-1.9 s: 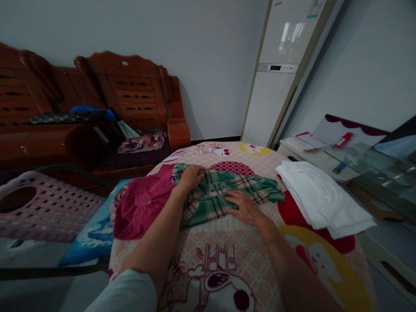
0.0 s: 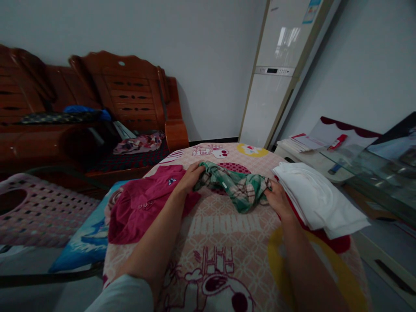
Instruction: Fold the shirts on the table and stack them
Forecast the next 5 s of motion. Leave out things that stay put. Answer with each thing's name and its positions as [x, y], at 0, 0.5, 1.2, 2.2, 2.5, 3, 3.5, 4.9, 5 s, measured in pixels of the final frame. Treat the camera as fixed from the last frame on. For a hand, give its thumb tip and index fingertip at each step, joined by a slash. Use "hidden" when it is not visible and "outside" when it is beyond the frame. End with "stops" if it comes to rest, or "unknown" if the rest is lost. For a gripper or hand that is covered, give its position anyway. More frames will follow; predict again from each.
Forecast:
green plaid shirt: [234, 185] [222, 240] [222, 229] [225, 196] [230, 196] [226, 192] [226, 192] [218, 229] [218, 225]
magenta shirt: [147, 202] [147, 202] [147, 202] [147, 202] [147, 202] [146, 203] hidden [137, 204] [137, 204]
left hand: [205, 167]/[209, 169] [207, 181]/[206, 186] [194, 172]/[192, 176] [207, 191]/[215, 189] [187, 180]/[195, 183] [180, 184]/[183, 171] unknown
right hand: [261, 186]/[258, 187] [248, 213]/[251, 219] [250, 195]/[247, 193] [251, 197]/[247, 194] [291, 188]/[291, 186] [222, 212]/[223, 206] [223, 214]/[223, 208] [231, 210]/[227, 209] [271, 191]/[266, 186]

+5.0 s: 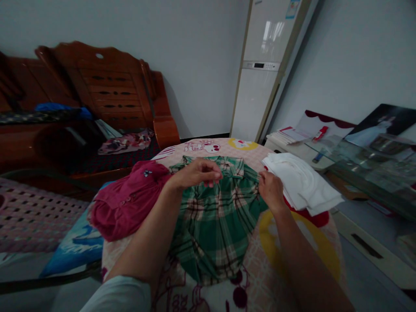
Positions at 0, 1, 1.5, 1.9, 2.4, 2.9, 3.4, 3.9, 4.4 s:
green plaid shirt: [213, 215] [217, 206] [213, 205] [212, 205] [212, 205] [225, 199] [223, 208] stops
left hand: [222, 178]/[219, 181] [229, 191]/[228, 188] [221, 184]/[220, 184] [222, 187]/[224, 187] [223, 186]/[224, 187] [250, 228]/[251, 225] [186, 170]/[181, 176] [184, 170]/[182, 172] [184, 170]/[187, 166]
right hand: [261, 179]/[256, 176] [272, 176]/[272, 175] [254, 190]/[253, 180] [258, 184]/[262, 172] [262, 185]/[261, 174] [311, 196]/[305, 194] [254, 181]/[253, 175] [244, 158]/[242, 156] [249, 158]/[252, 148]

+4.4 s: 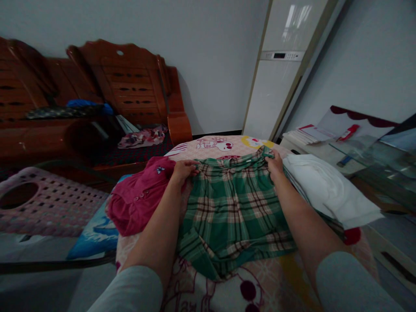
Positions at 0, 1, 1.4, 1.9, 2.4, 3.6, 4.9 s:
green plaid shirt: [234, 208] [234, 208] [233, 206] [239, 198] [238, 204] [238, 210] [234, 206]
left hand: [196, 168]/[199, 164] [196, 162]/[198, 156] [190, 166]/[190, 159] [202, 177]/[205, 172] [199, 218]/[201, 214] [183, 244]/[190, 235] [232, 261]/[235, 265]
right hand: [265, 157]/[269, 148] [257, 168]/[258, 162] [263, 170]/[264, 164] [266, 210]/[259, 207] [274, 242]/[271, 239] [270, 243]/[259, 233] [282, 219]/[275, 219]

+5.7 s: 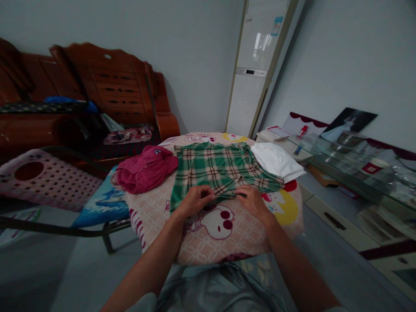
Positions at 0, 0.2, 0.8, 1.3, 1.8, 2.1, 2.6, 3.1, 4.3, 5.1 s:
left hand: [216, 197]/[212, 200] [216, 196]/[212, 199] [217, 196]/[212, 200] [218, 197]/[213, 201] [218, 211]/[216, 212] [200, 209]/[196, 214] [178, 202]/[172, 207] [177, 198]/[176, 197] [196, 214]/[200, 217] [179, 191]/[178, 194]
right hand: [239, 196]/[233, 195] [219, 201]/[216, 195] [250, 190]/[246, 191] [242, 193]/[238, 194] [268, 190]/[261, 188] [272, 197]/[269, 202] [205, 224]/[207, 226] [235, 190]/[232, 193] [257, 202]/[251, 205] [238, 201]/[231, 201]

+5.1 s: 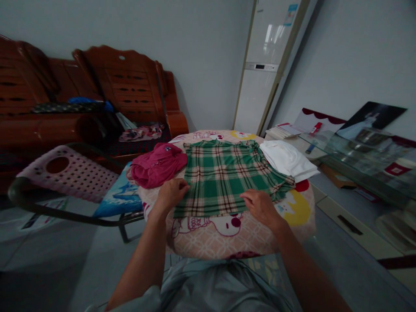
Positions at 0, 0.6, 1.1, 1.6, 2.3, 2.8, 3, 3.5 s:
green plaid shirt: [226, 178] [228, 177] [228, 178] [227, 177] [227, 178] [231, 175] [235, 175] [245, 177]
left hand: [188, 187]/[187, 190] [182, 203]/[173, 208] [179, 195]/[174, 201] [187, 170]/[183, 170] [192, 165]/[193, 158] [194, 150]/[195, 148] [201, 143]/[202, 139] [224, 151]/[226, 151]
right hand: [247, 199]/[239, 199] [216, 210]/[211, 205] [215, 210]/[211, 207] [197, 207]/[194, 207] [170, 219]/[171, 223] [196, 209]/[184, 211] [216, 203]/[207, 203] [242, 203]/[235, 202]

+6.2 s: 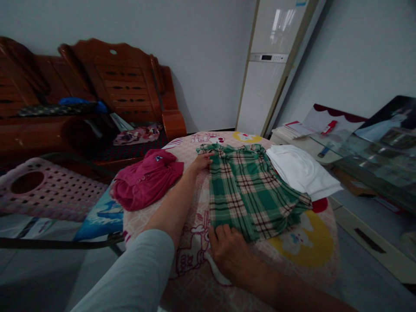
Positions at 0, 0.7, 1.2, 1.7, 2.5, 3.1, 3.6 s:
green plaid shirt: [247, 191] [249, 192] [239, 191] [223, 192] [222, 194] [220, 189] [222, 186]
right hand: [212, 252]/[211, 239] [213, 247]/[212, 240] [195, 248]/[197, 248] [175, 257]/[177, 256] [278, 196]/[272, 193] [280, 200]/[280, 202] [292, 199]/[291, 200]

